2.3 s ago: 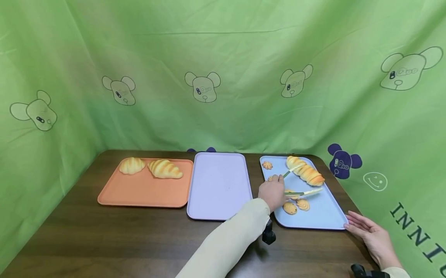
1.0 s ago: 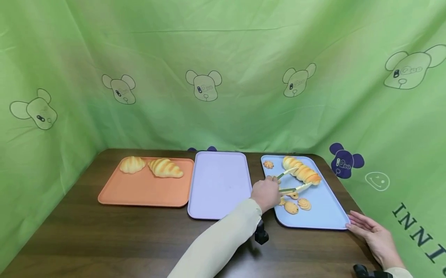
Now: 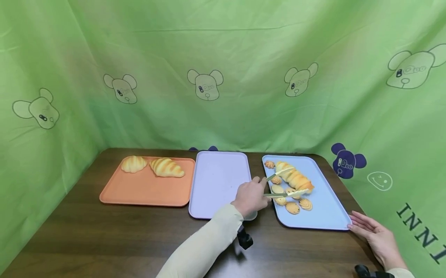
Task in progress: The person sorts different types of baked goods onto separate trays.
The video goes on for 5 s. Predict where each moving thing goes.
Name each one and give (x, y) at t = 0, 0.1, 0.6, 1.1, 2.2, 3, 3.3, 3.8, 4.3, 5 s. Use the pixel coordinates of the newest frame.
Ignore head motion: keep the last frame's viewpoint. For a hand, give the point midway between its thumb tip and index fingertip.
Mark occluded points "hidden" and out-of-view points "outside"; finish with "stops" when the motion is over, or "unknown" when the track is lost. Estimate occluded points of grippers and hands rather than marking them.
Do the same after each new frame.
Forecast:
metal tongs with cream tips: (277, 186) (279, 186) (282, 184) (280, 185) (267, 177) (240, 177) (227, 177) (204, 186) (177, 191) (144, 204)
long ridged bread roll: (294, 178) (294, 178) (294, 177) (293, 175) (288, 164) (262, 162) (250, 161) (227, 166) (200, 167) (163, 178)
left hand: (279, 188) (281, 187) (285, 185) (284, 187) (270, 180) (243, 182) (230, 184) (207, 193) (181, 200) (145, 216)

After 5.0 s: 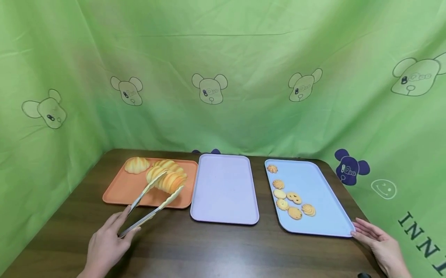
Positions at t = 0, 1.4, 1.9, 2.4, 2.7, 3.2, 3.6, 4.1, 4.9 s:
metal tongs with cream tips: (146, 205) (136, 210) (149, 205) (183, 200) (200, 193) (219, 181) (237, 178) (247, 175) (260, 170)
long ridged bread roll: (166, 180) (147, 188) stops
left hand: (147, 217) (136, 220) (154, 213) (187, 207) (203, 198) (222, 186) (239, 182) (252, 178) (265, 175)

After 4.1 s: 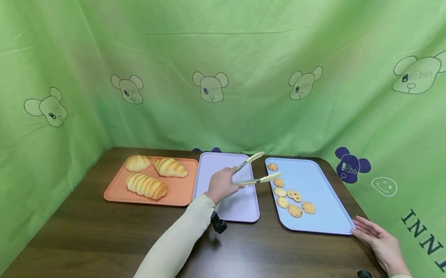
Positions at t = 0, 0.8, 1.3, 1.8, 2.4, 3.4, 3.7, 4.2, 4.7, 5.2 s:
metal tongs with cream tips: (247, 173) (261, 168) (263, 170) (264, 168) (265, 169) (261, 173) stops
left hand: (252, 176) (265, 173) (266, 176) stops

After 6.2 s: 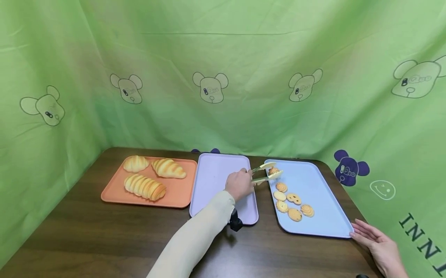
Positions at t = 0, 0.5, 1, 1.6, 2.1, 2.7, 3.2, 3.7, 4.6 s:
metal tongs with cream tips: (260, 175) (257, 172) (246, 169) (231, 167) (221, 169) (219, 172) (217, 172) (233, 175) (256, 182)
flower-shaped cookie: (274, 171) (271, 168) (262, 163) (248, 161) (237, 163) (233, 168) stops
left hand: (263, 179) (260, 176) (250, 173) (236, 172) (227, 174) (224, 177) (223, 176) (236, 180) (260, 186)

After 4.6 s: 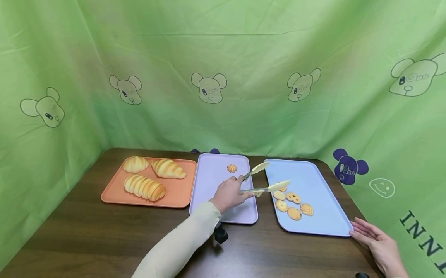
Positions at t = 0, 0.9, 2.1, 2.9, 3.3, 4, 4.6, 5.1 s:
metal tongs with cream tips: (255, 181) (269, 187) (268, 188) (262, 183) (255, 180) (235, 174) (221, 172) (210, 169)
round golden swirl cookie: (282, 188) (282, 188) (279, 186) (278, 179) (271, 175) (251, 168) (238, 165) (227, 164)
left hand: (259, 185) (271, 196) (270, 196) (264, 189) (257, 186) (239, 178) (228, 176) (217, 177)

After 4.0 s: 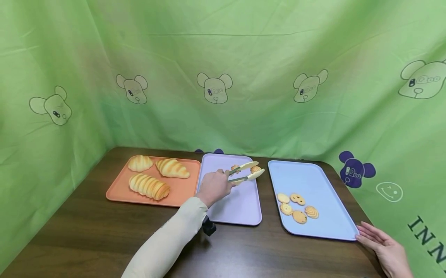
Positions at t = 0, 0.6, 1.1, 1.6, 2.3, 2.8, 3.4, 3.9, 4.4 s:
metal tongs with cream tips: (239, 175) (226, 172) (214, 170) (207, 169) (201, 168) (199, 169) (208, 165) (224, 171) (240, 178)
round golden swirl cookie: (256, 169) (242, 166) (231, 164) (221, 163) (212, 164) stops
left hand: (243, 178) (232, 177) (221, 177) (212, 177) (206, 179) (205, 180) (214, 172) (230, 177) (245, 182)

